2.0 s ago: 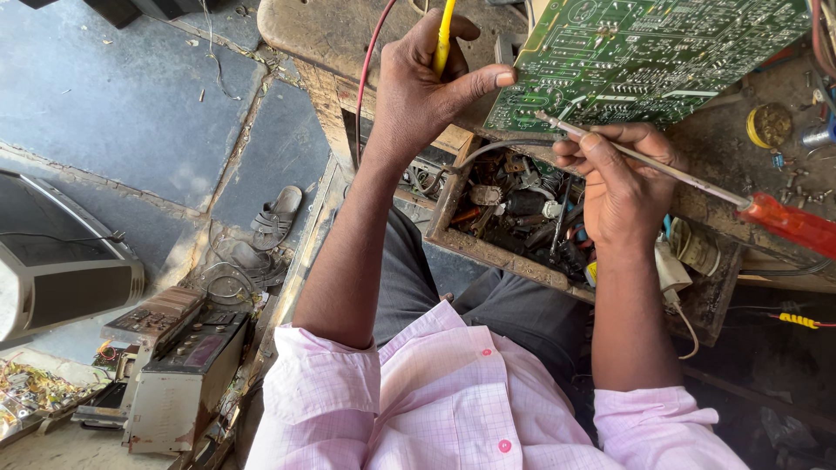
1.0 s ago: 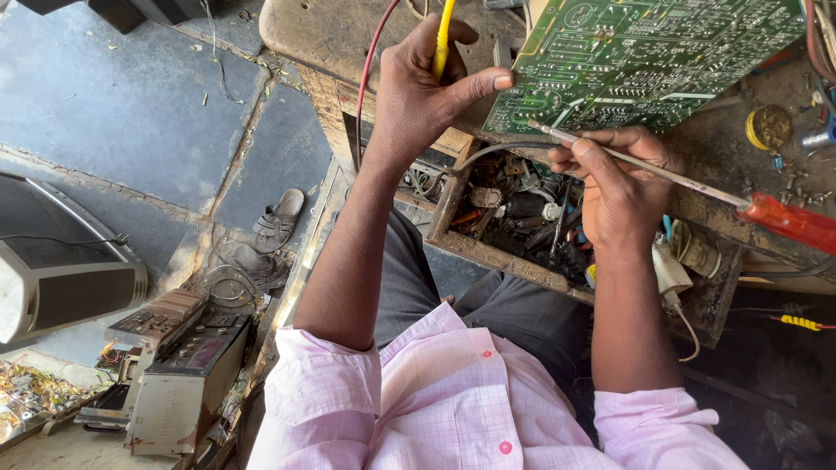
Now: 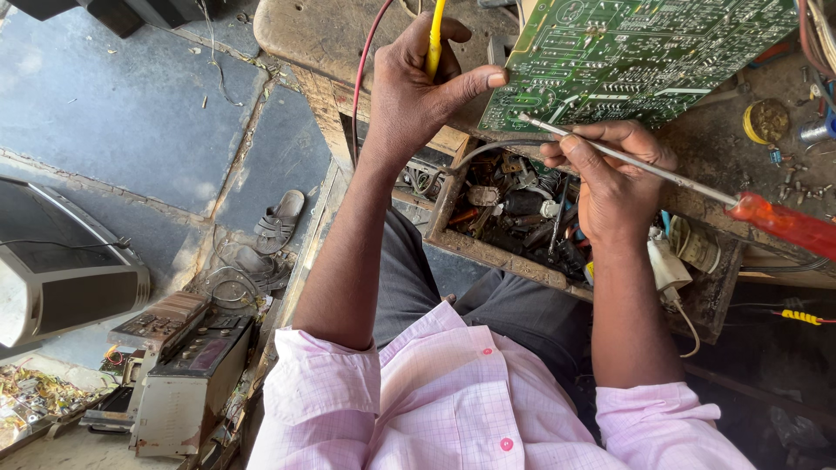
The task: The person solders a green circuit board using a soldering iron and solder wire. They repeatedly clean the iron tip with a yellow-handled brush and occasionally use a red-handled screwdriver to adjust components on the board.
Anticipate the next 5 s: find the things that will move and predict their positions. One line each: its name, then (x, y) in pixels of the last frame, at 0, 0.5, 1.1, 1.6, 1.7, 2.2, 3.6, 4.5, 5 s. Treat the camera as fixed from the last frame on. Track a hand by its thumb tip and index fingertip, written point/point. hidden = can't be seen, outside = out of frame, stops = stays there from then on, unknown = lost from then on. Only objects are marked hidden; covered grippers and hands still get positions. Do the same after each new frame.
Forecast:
red-handled screwdriver: (705, 191) (701, 196) (695, 196) (697, 196) (702, 200) (703, 201) (624, 286) (558, 228) (558, 228)
yellow soldering iron: hidden hidden hidden hidden hidden hidden outside (788, 280) (749, 283)
yellow toothbrush: (435, 35) (437, 34) (434, 34) (434, 35) (435, 35) (434, 35) (416, 60) (425, 34) (432, 29)
green circuit board: (631, 60) (632, 57) (631, 60) (630, 62) (629, 62) (630, 61) (569, 106) (618, 66) (627, 57)
left hand: (495, 84)/(468, 42) (497, 84)/(467, 40) (495, 81)/(467, 43) (494, 82)/(466, 41) (495, 82)/(466, 42) (494, 82)/(467, 42) (473, 65)/(443, 45) (490, 70)/(458, 38) (494, 76)/(463, 39)
right hand: (574, 137)/(581, 132) (572, 140)/(579, 135) (566, 139)/(572, 133) (568, 140)/(575, 134) (571, 140)/(577, 134) (576, 139)/(583, 134) (640, 279)/(661, 268) (823, 316)/outside (760, 295)/(771, 288)

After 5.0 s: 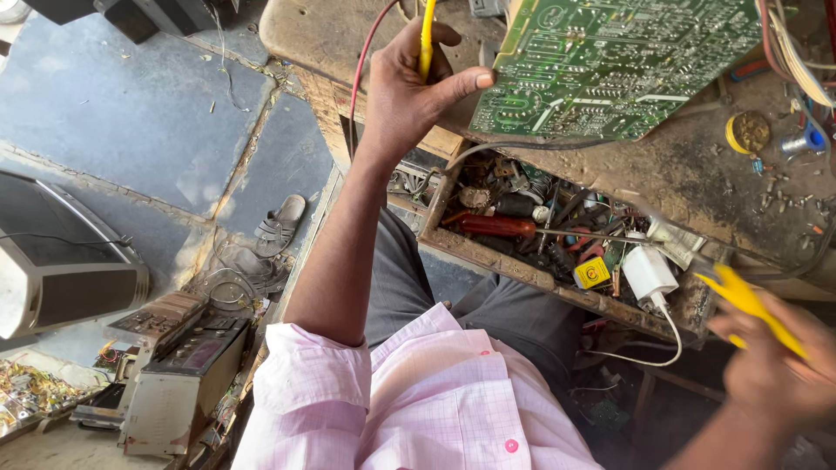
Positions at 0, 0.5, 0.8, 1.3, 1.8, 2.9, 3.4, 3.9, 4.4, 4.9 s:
yellow soldering iron: (731, 287) (629, 207) (628, 206) (622, 207) (622, 204) (622, 199) (648, 183) (633, 188) (631, 189) (638, 190)
yellow toothbrush: (427, 35) (429, 42) (429, 43) (428, 42) (427, 42) (426, 43) (445, 33) (432, 43) stops
green circuit board: (611, 65) (617, 67) (616, 67) (615, 67) (616, 66) (617, 68) (572, 77) (621, 64) stops
left hand: (485, 81)/(457, 46) (488, 86)/(460, 44) (487, 88)/(460, 42) (486, 89)/(459, 44) (485, 90)/(458, 45) (484, 91)/(458, 42) (501, 78)/(469, 33) (493, 83)/(463, 40) stops
right hand: (744, 301)/(755, 294) (652, 236)/(663, 227) (650, 236)/(662, 227) (648, 237)/(661, 228) (646, 229)/(662, 223) (645, 225)/(658, 211) (676, 220)/(681, 209) (661, 211)/(671, 197) (660, 212)/(672, 197) (674, 216)/(684, 206)

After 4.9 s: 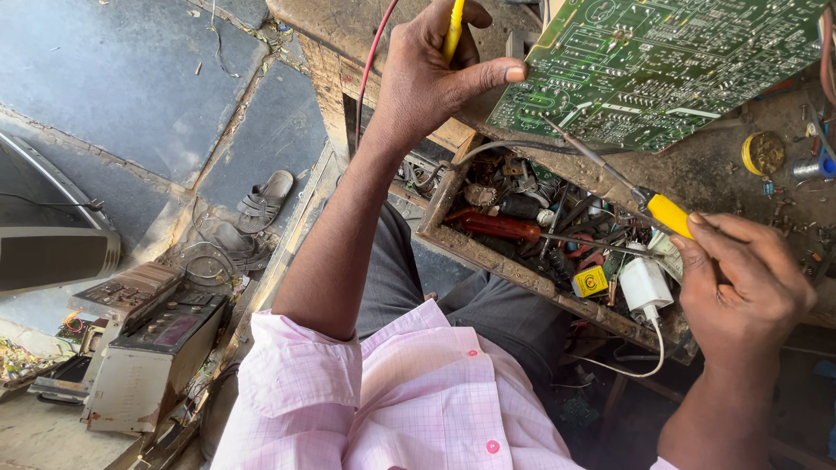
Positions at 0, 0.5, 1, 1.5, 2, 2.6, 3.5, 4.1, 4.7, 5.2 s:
yellow soldering iron: (654, 205) (651, 208) (644, 213) (640, 217) (631, 213) (637, 213) (630, 213) (626, 218) (641, 206) (636, 210)
right hand: (684, 233)/(696, 224) (672, 237)/(690, 229) (665, 244)/(684, 236) (658, 246)/(679, 239) (648, 243)/(669, 235) (655, 240)/(674, 232) (654, 240)/(666, 231) (655, 252)/(666, 234) (670, 233)/(685, 219) (670, 243)/(678, 229)

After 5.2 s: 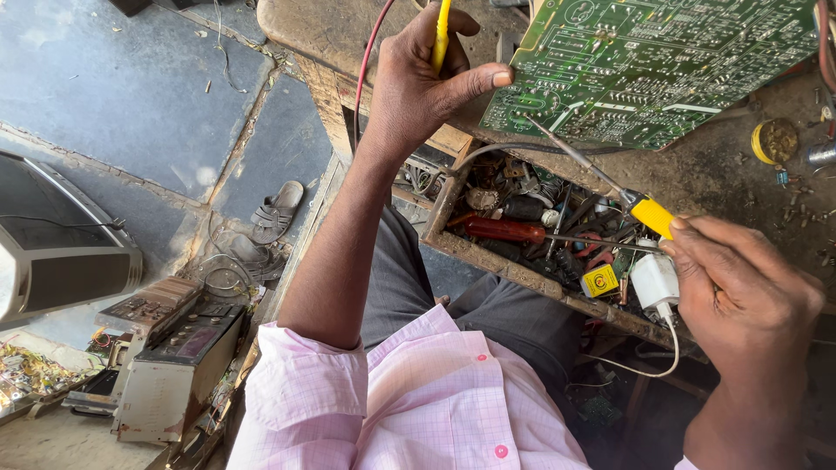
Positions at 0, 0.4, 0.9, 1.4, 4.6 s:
yellow soldering iron: (640, 208) (639, 208) (639, 207) (640, 206) outside
right hand: (677, 240)/(684, 226) (671, 237)/(683, 217) (672, 237)/(681, 222) (670, 235)/(683, 217) (717, 394)/(757, 411)

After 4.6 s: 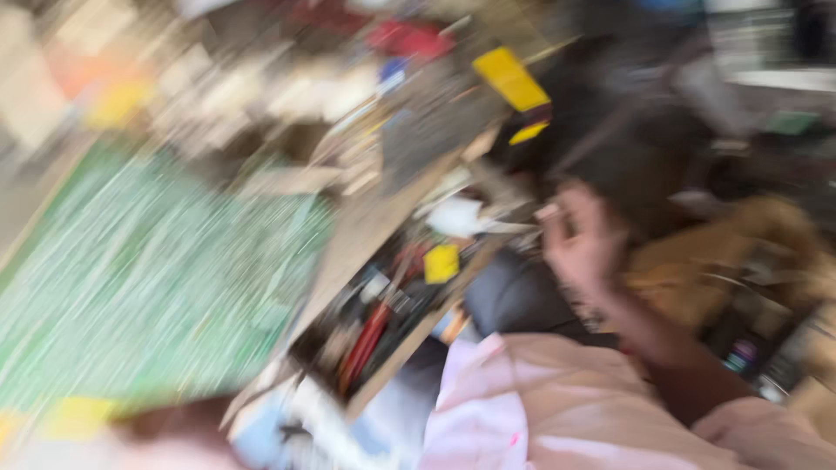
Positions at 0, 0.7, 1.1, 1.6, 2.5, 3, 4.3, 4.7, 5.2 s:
yellow toothbrush: hidden (100, 415) outside outside (370, 288) (405, 264) (425, 262) (405, 272) (411, 267)
green circuit board: hidden (138, 288) (220, 308) stops
blue solder wire spool: (391, 74) (391, 74) (391, 74) (382, 83) (396, 269) (438, 249) (454, 251) (430, 263) (434, 254)
right hand: (551, 211)/(568, 194) (524, 139)/(544, 110) (420, 99)/(414, 66) (387, 86)/(392, 74) (427, 280)/(424, 258) (474, 258)/(471, 260) (481, 233)/(485, 232) (466, 276)/(462, 273) (453, 246)/(448, 242)

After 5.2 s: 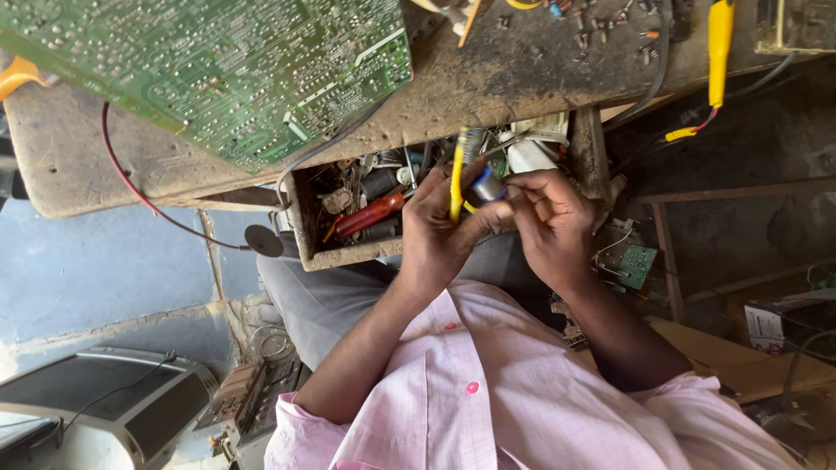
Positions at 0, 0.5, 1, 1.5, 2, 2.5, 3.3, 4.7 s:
yellow soldering iron: (721, 18) (721, 18) (721, 12) (751, 79) (678, 188) (646, 177) (641, 175) (714, 146)
yellow toothbrush: (457, 180) (498, 112) (478, 58) (462, 75) (447, 161) (445, 163) (446, 161) (349, 241)
blue solder wire spool: (487, 185) (505, 122) (484, 68) stops
left hand: (504, 206)/(481, 161) (497, 136)/(506, 105) (482, 90)/(474, 59) (492, 94)/(466, 46) (451, 166)/(440, 132) (442, 173)/(438, 133) (441, 176)/(439, 133) (369, 223)/(336, 189)
right hand: (511, 192)/(510, 184) (568, 135)/(566, 131) (696, 92)/(726, 74) (772, 129)/(788, 111) (725, 216)/(720, 211) (683, 206)/(684, 198) (685, 206)/(688, 198) (759, 175)/(743, 169)

